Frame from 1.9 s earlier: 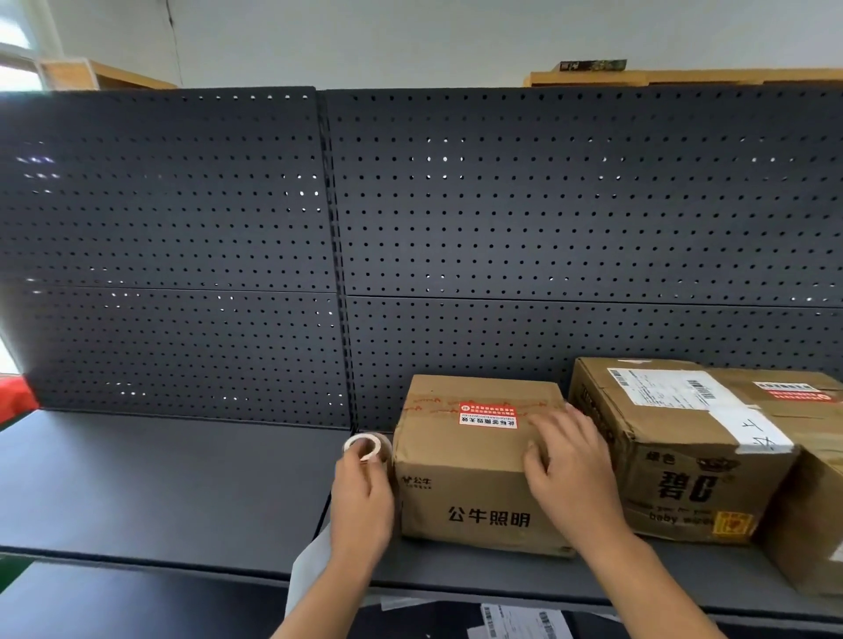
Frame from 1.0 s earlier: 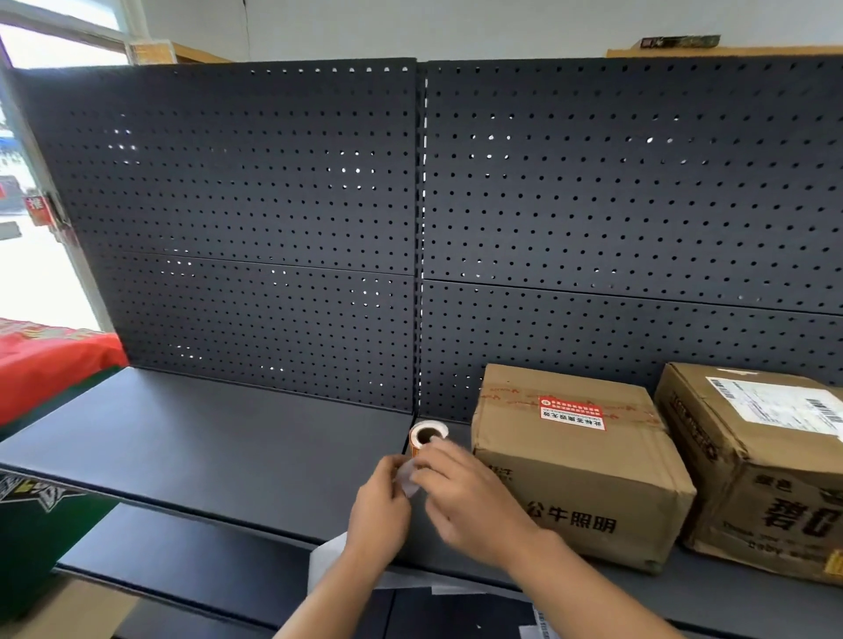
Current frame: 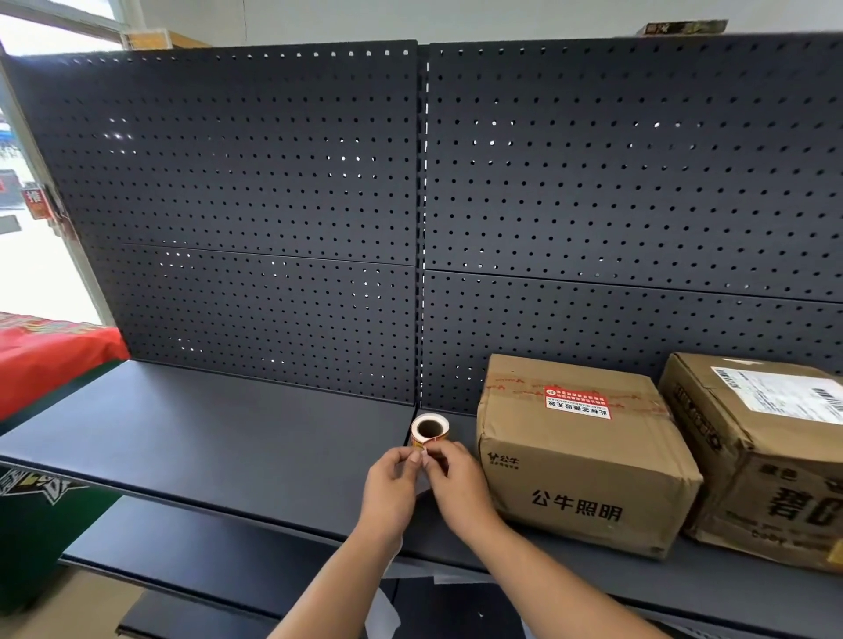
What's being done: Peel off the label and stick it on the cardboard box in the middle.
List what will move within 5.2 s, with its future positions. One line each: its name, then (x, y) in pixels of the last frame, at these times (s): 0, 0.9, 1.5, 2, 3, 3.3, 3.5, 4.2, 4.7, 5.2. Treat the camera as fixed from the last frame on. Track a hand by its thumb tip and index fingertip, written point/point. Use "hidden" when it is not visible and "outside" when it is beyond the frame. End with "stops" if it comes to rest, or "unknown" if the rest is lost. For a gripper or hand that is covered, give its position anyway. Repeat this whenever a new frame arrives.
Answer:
yellow and red fragile sticker: hidden hidden hidden (425, 446) (424, 460) (425, 447) (420, 439) (483, 444) (584, 461) (705, 525)
left hand: (419, 455)/(429, 455) (407, 460)/(418, 454) (405, 460)/(415, 458) (392, 470)/(406, 458) (389, 481)/(395, 450) (393, 453)/(402, 455) (416, 441)/(431, 458) (455, 442)/(469, 452) (548, 454)/(561, 463) (493, 462)/(465, 425)
right hand: (425, 454)/(419, 451) (420, 456)/(411, 452) (419, 458)/(406, 457) (429, 455)/(419, 463) (446, 465)/(434, 467) (446, 451)/(438, 455) (426, 458)/(421, 450) (510, 445)/(503, 447) (607, 468)/(605, 468) (731, 546)/(733, 546)

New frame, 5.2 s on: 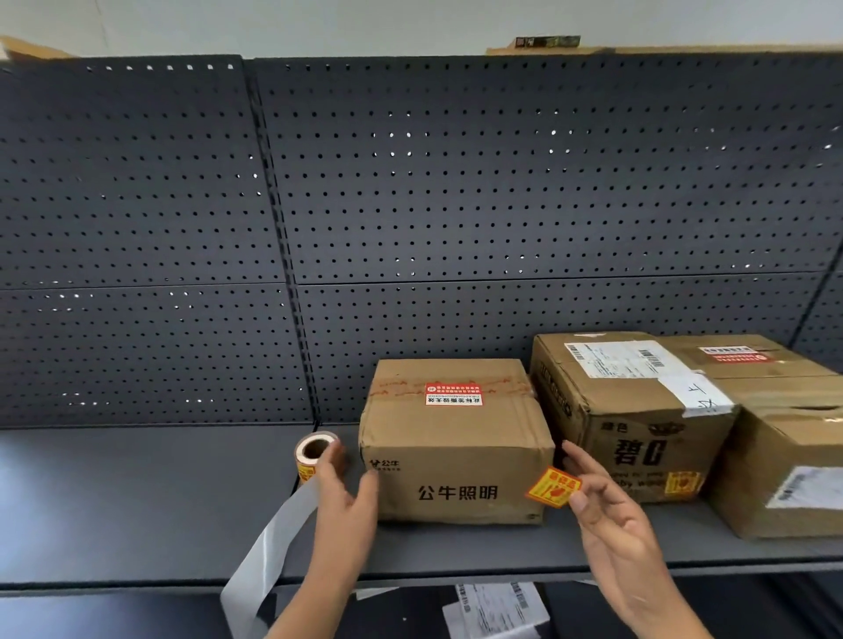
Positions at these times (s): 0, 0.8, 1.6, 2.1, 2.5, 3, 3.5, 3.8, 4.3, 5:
brown cardboard box with green stripe: (454, 439) (459, 410) (454, 425) stops
yellow and red fragile sticker: (553, 487) (543, 382) (534, 349) (533, 335) (529, 357) (525, 352) (519, 370) (518, 373) (519, 376) (516, 381)
left hand: (373, 469)/(346, 437) (381, 399)/(360, 373) (390, 371)/(367, 357) (418, 374)/(409, 337) (502, 340)/(510, 339) (514, 348)/(499, 332) (512, 359)/(498, 338) (511, 362)/(498, 342) (511, 371)/(499, 343) (509, 377)/(492, 361)
right hand: (574, 501)/(574, 501) (567, 390)/(547, 380) (545, 350)/(531, 351) (550, 335)/(550, 339) (541, 349)/(545, 350) (537, 348)/(545, 343) (529, 365)/(542, 359) (527, 368)/(540, 362) (527, 372)/(540, 367) (515, 373)/(534, 366)

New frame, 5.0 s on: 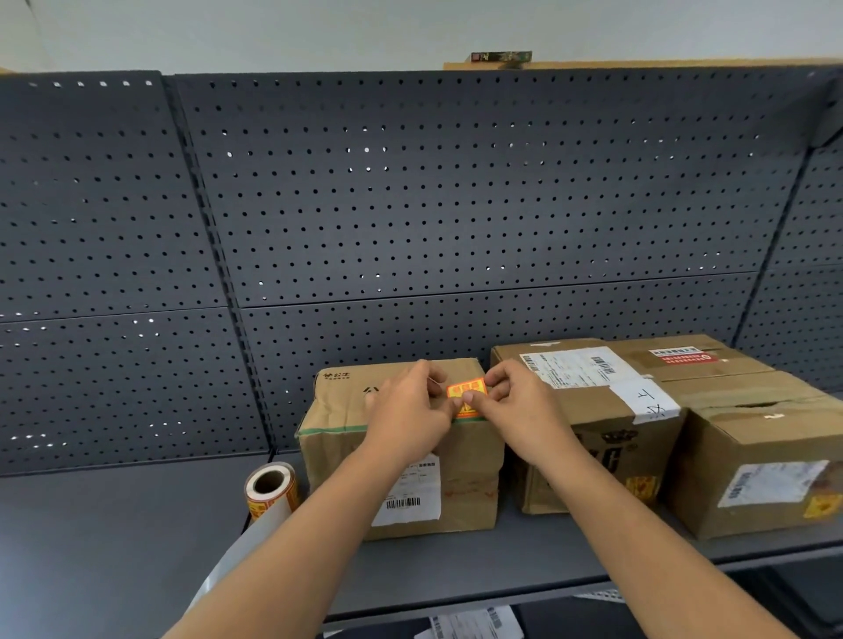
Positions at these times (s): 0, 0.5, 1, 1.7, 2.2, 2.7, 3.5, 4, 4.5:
left hand: (461, 394)/(444, 379) (457, 397)/(439, 382) (451, 395)/(441, 377) (457, 394)/(447, 381) (452, 378)/(442, 382) (434, 382)/(447, 381) (466, 392)/(459, 379) (459, 397)/(469, 382) (382, 372)/(395, 368)
right hand: (466, 389)/(485, 382) (466, 401)/(482, 385) (483, 398)/(479, 388) (476, 380)/(486, 385) (484, 381)/(490, 389) (480, 382)/(483, 395) (485, 383)/(482, 402) (485, 387)/(483, 371) (484, 395)/(501, 376)

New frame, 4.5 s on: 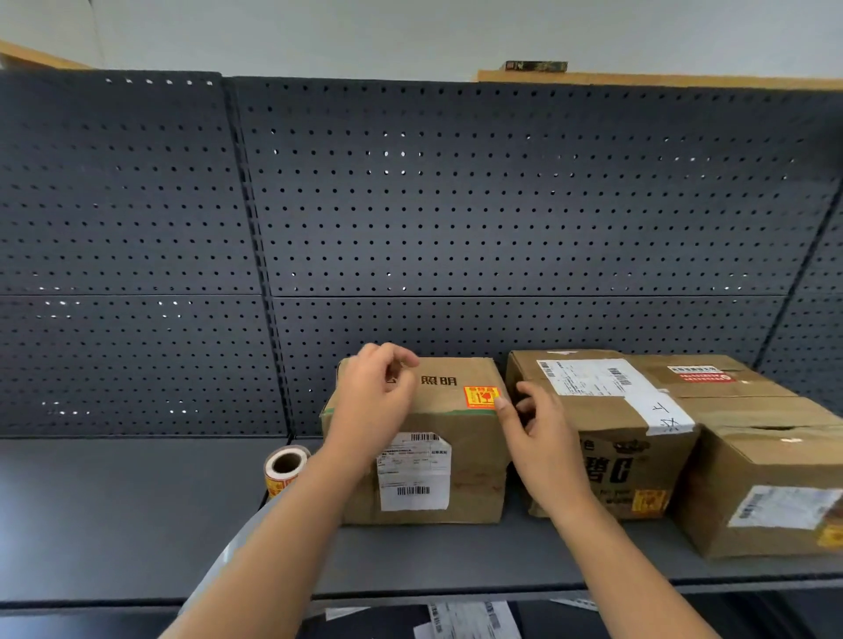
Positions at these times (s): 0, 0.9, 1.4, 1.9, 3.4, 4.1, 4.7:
brown cardboard box with green stripe: (418, 440) (419, 416) (437, 440) stops
yellow and red fragile sticker: (482, 397) (405, 346) hidden hidden hidden hidden hidden
left hand: (404, 365)/(417, 363) (313, 416)/(328, 416) (341, 465)/(369, 477) (336, 373)/(350, 365) (330, 494)/(349, 484) (313, 493)/(300, 473) (268, 513)/(278, 488)
right hand: (501, 395)/(518, 379) (429, 361)/(448, 334) (366, 404)/(384, 388) (495, 348)/(495, 332) (339, 403)/(371, 374) (324, 420)/(351, 396) (283, 453)/(284, 453)

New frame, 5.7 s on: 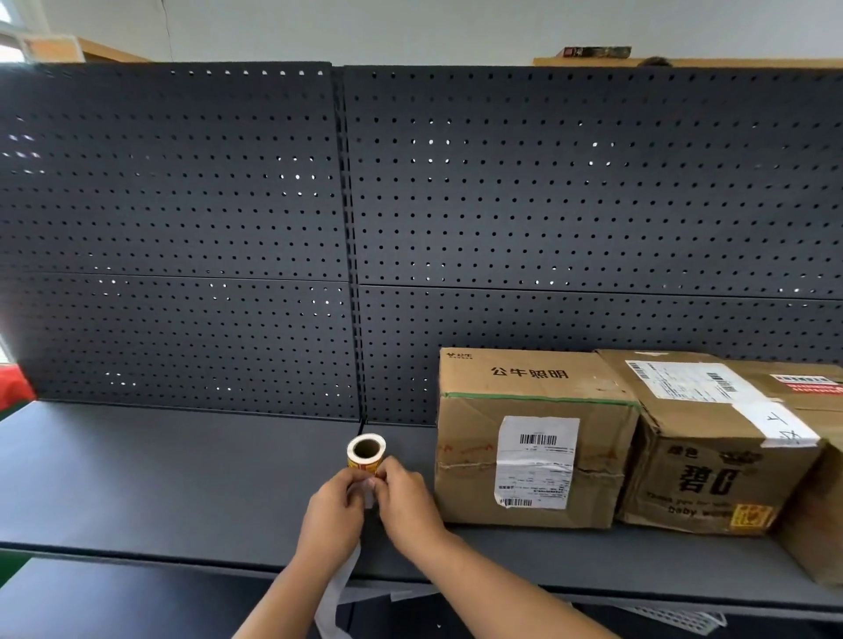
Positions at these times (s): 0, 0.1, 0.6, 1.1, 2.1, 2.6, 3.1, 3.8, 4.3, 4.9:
roll of yellow and red labels: (366, 457) (366, 458) (366, 458) (366, 458) (375, 449) (373, 447) (369, 448) hidden hidden (385, 447)
yellow and red fragile sticker: hidden hidden hidden (382, 467) (397, 463) (389, 454) (391, 443) (412, 391) (448, 383) (574, 353)
left hand: (361, 487)/(376, 484) (357, 491)/(376, 484) (363, 483)/(374, 485) (352, 481)/(368, 478) (352, 477)/(361, 463) (346, 475)/(352, 458) (357, 472)/(343, 451) (408, 397)/(408, 399) (434, 385)/(438, 386) (562, 351)/(558, 355)
right hand: (375, 476)/(375, 478) (376, 476)/(372, 479) (378, 477)/(377, 489) (396, 483)/(387, 495) (411, 469)/(407, 481) (403, 461)/(402, 479) (413, 442)/(413, 455) (412, 417)/(418, 406) (476, 380)/(476, 379) (595, 360)/(609, 353)

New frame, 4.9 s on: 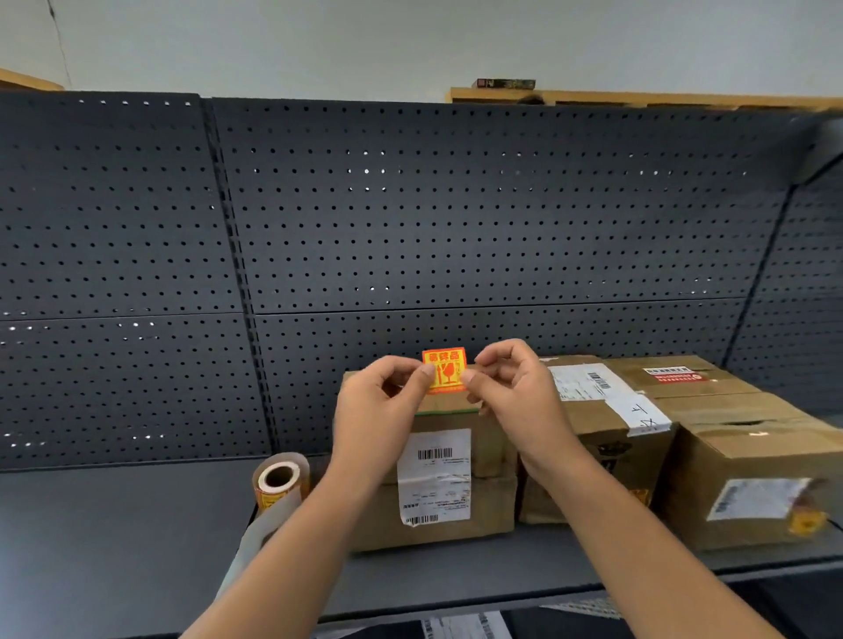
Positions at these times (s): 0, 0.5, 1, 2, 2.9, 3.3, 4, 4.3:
yellow and red fragile sticker: (445, 369) (494, 376) (491, 394) (490, 403) (489, 413) stops
left hand: (432, 368)/(431, 372) (490, 374)/(468, 361) (483, 390)/(465, 383) (479, 392)/(466, 392) (479, 385)/(466, 394) (463, 388)/(471, 385) (470, 387)/(475, 384) (482, 392)/(476, 384)
right hand: (465, 373)/(477, 365) (506, 376)/(506, 373) (503, 393)/(501, 389) (486, 397)/(504, 392) (506, 404)/(508, 383) (509, 400)/(505, 386) (502, 397)/(503, 391) (496, 392)/(504, 395)

